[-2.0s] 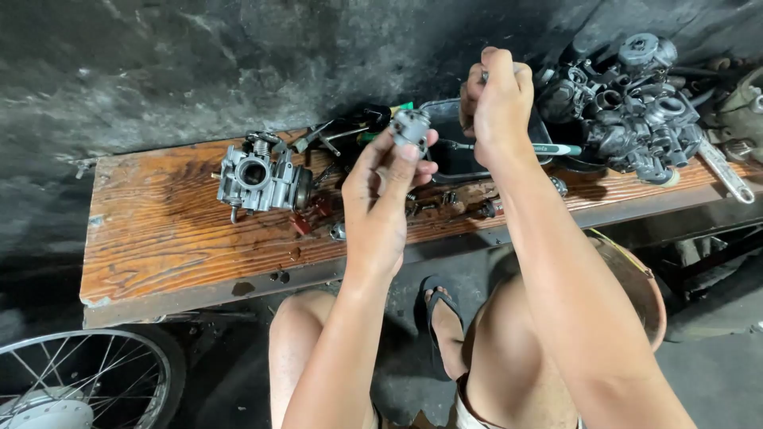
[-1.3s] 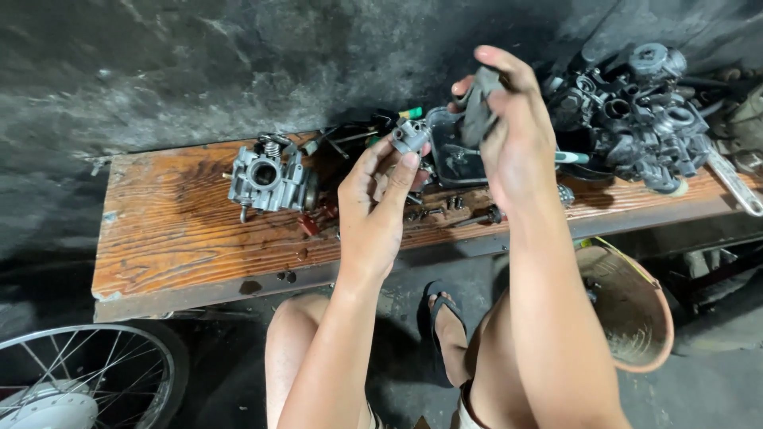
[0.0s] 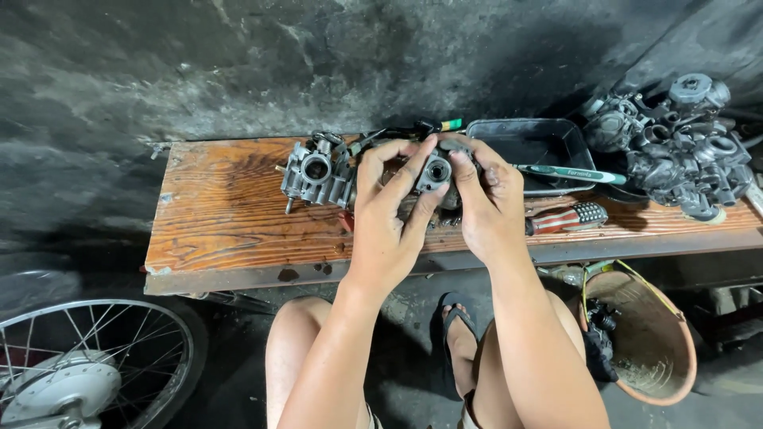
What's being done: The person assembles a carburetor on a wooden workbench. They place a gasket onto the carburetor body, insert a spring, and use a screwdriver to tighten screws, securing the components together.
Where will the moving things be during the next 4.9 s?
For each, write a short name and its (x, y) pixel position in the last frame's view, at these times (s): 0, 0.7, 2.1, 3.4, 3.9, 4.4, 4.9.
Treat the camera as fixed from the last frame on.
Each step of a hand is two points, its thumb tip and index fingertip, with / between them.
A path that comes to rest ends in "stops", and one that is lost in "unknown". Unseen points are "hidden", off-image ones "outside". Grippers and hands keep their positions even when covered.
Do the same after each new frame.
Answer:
small silver metal valve housing: (434, 172) (417, 170) (413, 163) (429, 183) stops
gray cloth rag: (455, 153) (453, 188) (444, 206) (450, 210) (456, 205) (463, 200) (482, 187)
left hand: (442, 184)/(435, 136) (424, 179)/(416, 141) (413, 195)/(394, 134) (440, 214)/(421, 171) (440, 214)/(426, 179) (442, 213)/(426, 179) (428, 203)/(400, 174)
right hand: (453, 151)/(434, 142) (435, 174)/(432, 158) (426, 191)/(435, 158) (441, 175)/(449, 162) (447, 165)/(459, 159) (437, 183)/(451, 169) (455, 171)/(466, 153)

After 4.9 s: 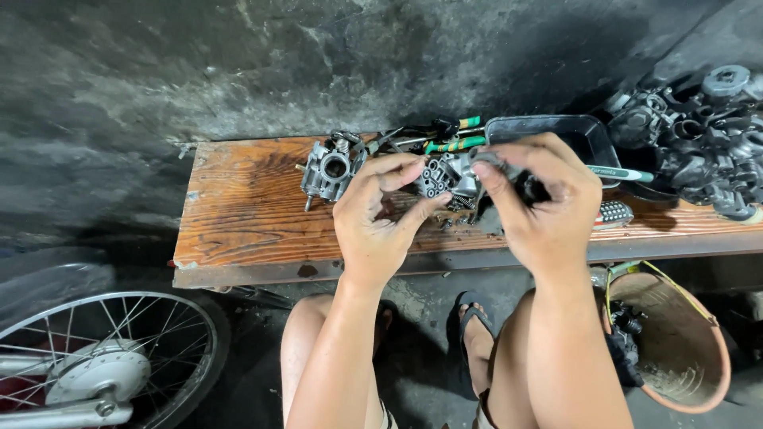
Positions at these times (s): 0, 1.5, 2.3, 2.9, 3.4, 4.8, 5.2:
small silver metal valve housing: (447, 179) (446, 172) (450, 183) (443, 179) (437, 175) hidden (503, 203)
gray cloth rag: (501, 185) (476, 204) (479, 198) (455, 183) (482, 200) (476, 195) (480, 184)
left hand: (444, 200)/(416, 171) (449, 192)/(428, 174) (468, 207)/(433, 192) (438, 183)/(419, 183) (438, 191)/(410, 176) (496, 212)/(469, 192) (486, 207)/(464, 191)
right hand: (473, 168)/(485, 150) (456, 178)/(470, 179) (469, 179)/(467, 160) (453, 177)/(447, 156) (519, 154)/(531, 152) (524, 159)/(491, 154) (568, 163)/(502, 114)

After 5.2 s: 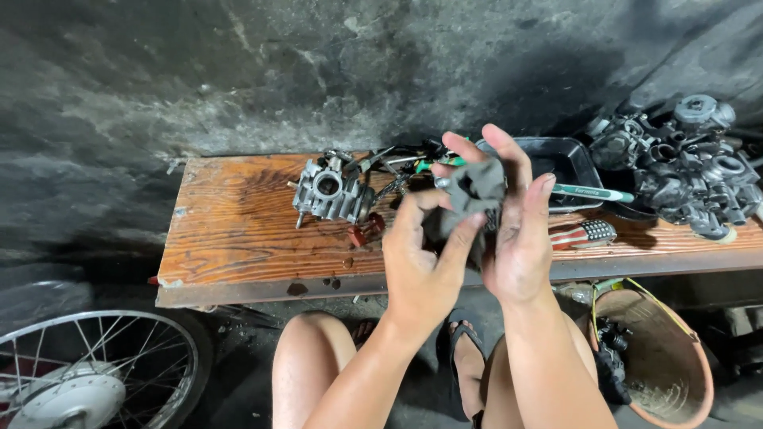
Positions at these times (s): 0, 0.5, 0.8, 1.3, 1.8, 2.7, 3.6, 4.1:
small silver metal valve housing: (491, 218) (449, 194) (442, 198) (454, 209) (447, 210) hidden (484, 173) (440, 166)
gray cloth rag: (469, 200) (421, 179) (421, 172) (427, 199) (415, 216) (437, 211) (450, 190) (266, 191)
left hand: (474, 223)/(453, 206) (431, 200)/(408, 190) (412, 199)/(406, 180) (432, 215)/(418, 197) (433, 231)/(418, 207) (445, 218)/(448, 207) (465, 192)/(446, 190) (260, 188)/(249, 181)
right hand: (552, 181)/(488, 133) (439, 210)/(456, 177) (437, 211)/(449, 177) (437, 234)/(465, 175) (448, 236)/(452, 199) (453, 220)/(456, 194) (485, 185)/(477, 159) (454, 178)/(452, 147)

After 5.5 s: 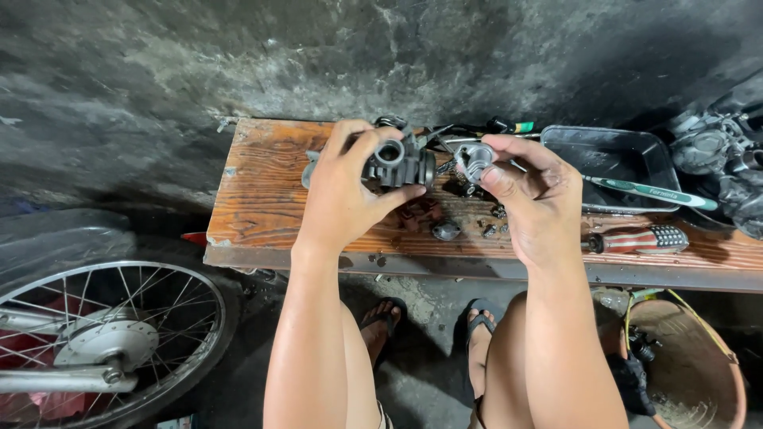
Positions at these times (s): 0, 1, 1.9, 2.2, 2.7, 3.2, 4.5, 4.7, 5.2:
small silver metal valve housing: (475, 160) (414, 177) (416, 176) (418, 173) (420, 167) (411, 166) (305, 157) (324, 157) (370, 161)
gray cloth rag: (310, 170) (310, 170) (310, 170) (310, 170) (310, 170) (310, 170) (345, 153) (356, 169) (415, 161)
carburetor body with domed cap: (396, 162) (398, 149) (401, 152) (402, 151) (398, 151) (396, 155) (276, 153) (295, 151) (333, 152)
left hand: (421, 194)/(402, 139) (393, 144)/(364, 153) (389, 145)/(366, 159) (388, 145)/(367, 161) (436, 165)/(376, 124) (422, 173)/(383, 143) (321, 158)/(261, 134) (345, 163)/(279, 135) (393, 172)/(317, 133)
right hand: (483, 169)/(491, 142) (408, 198)/(429, 166) (415, 188)/(426, 165) (413, 189)/(426, 163) (409, 195)/(424, 151) (403, 195)/(452, 129) (358, 158)/(368, 123) (352, 172)/(347, 160) (410, 165)/(412, 148)

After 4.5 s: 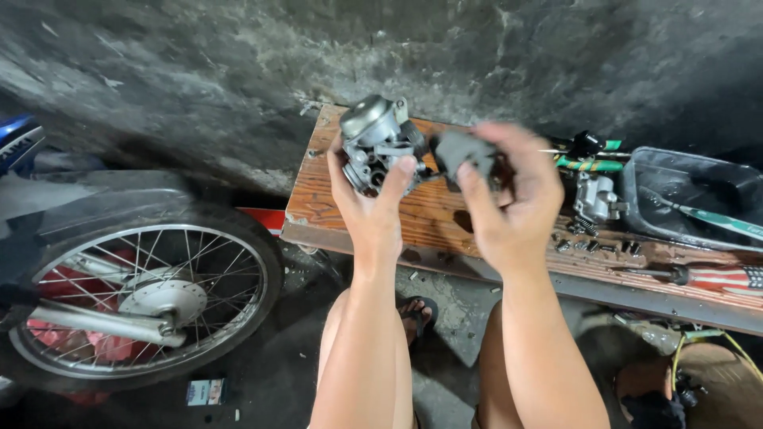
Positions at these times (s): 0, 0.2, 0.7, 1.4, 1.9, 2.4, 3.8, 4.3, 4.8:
small silver metal valve housing: (397, 155) (416, 157) (463, 169) (482, 191) (473, 201) (399, 175) (448, 162) (497, 171) (467, 173)
gray cloth rag: (467, 158) (475, 177) (517, 176) (518, 200) (521, 203) (501, 164) hidden (434, 177) (434, 177)
carburetor body with domed cap: (379, 148) (398, 149) (436, 155) (456, 165) (450, 172) (387, 154) (475, 154) (525, 162) (493, 160)
left hand: (417, 158)/(356, 126) (440, 167)/(374, 130) (486, 183)/(415, 133) (492, 189)/(435, 137) (492, 205)/(430, 140) (425, 182)/(354, 133) (451, 177)/(451, 134) (496, 186)/(505, 146) (473, 188)/(471, 144)
right hand: (458, 164)/(475, 131) (451, 178)/(447, 165) (501, 178)/(506, 162) (499, 197)/(511, 183) (497, 193)/(493, 186) (512, 156)/(529, 163) (709, 288)/(712, 271) (627, 269)/(618, 263) (633, 266)/(623, 256)

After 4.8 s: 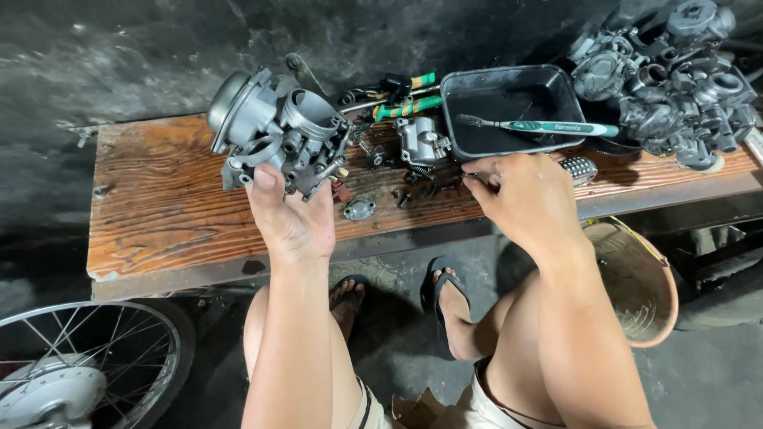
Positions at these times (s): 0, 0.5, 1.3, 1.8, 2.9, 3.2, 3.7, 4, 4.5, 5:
small silver metal valve housing: (258, 156) (272, 151) (269, 153) (245, 162) (242, 165) (252, 160) (242, 157) (253, 157) (258, 158) (292, 162)
carburetor body with domed cap: (281, 131) (291, 133) (284, 138) (259, 146) (254, 147) (264, 143) (257, 139) (267, 138) (271, 140) (280, 145)
silver carburetor float bowl: (422, 141) (422, 141) (420, 144) (419, 100) (343, 153) (344, 162) (339, 167) stops
small metal screw: hidden hidden hidden hidden hidden hidden (419, 177) (411, 173) (400, 167) (387, 155)
left hand: (267, 172)/(253, 120) (283, 168)/(252, 123) (280, 175)/(243, 129) (256, 185)/(225, 141) (256, 187)/(218, 142) (262, 180)/(233, 139) (255, 175)/(226, 136) (266, 171)/(225, 134) (275, 169)/(223, 134) (324, 173)/(234, 125)
right hand: (478, 183)/(469, 175) (473, 191)/(468, 187) (428, 172)/(419, 127) (416, 136)/(424, 88) (360, 182)/(329, 124) (356, 194)/(330, 128) (463, 166)/(453, 149) (412, 176)/(404, 167) (399, 173)/(394, 168) (395, 165)/(397, 160)

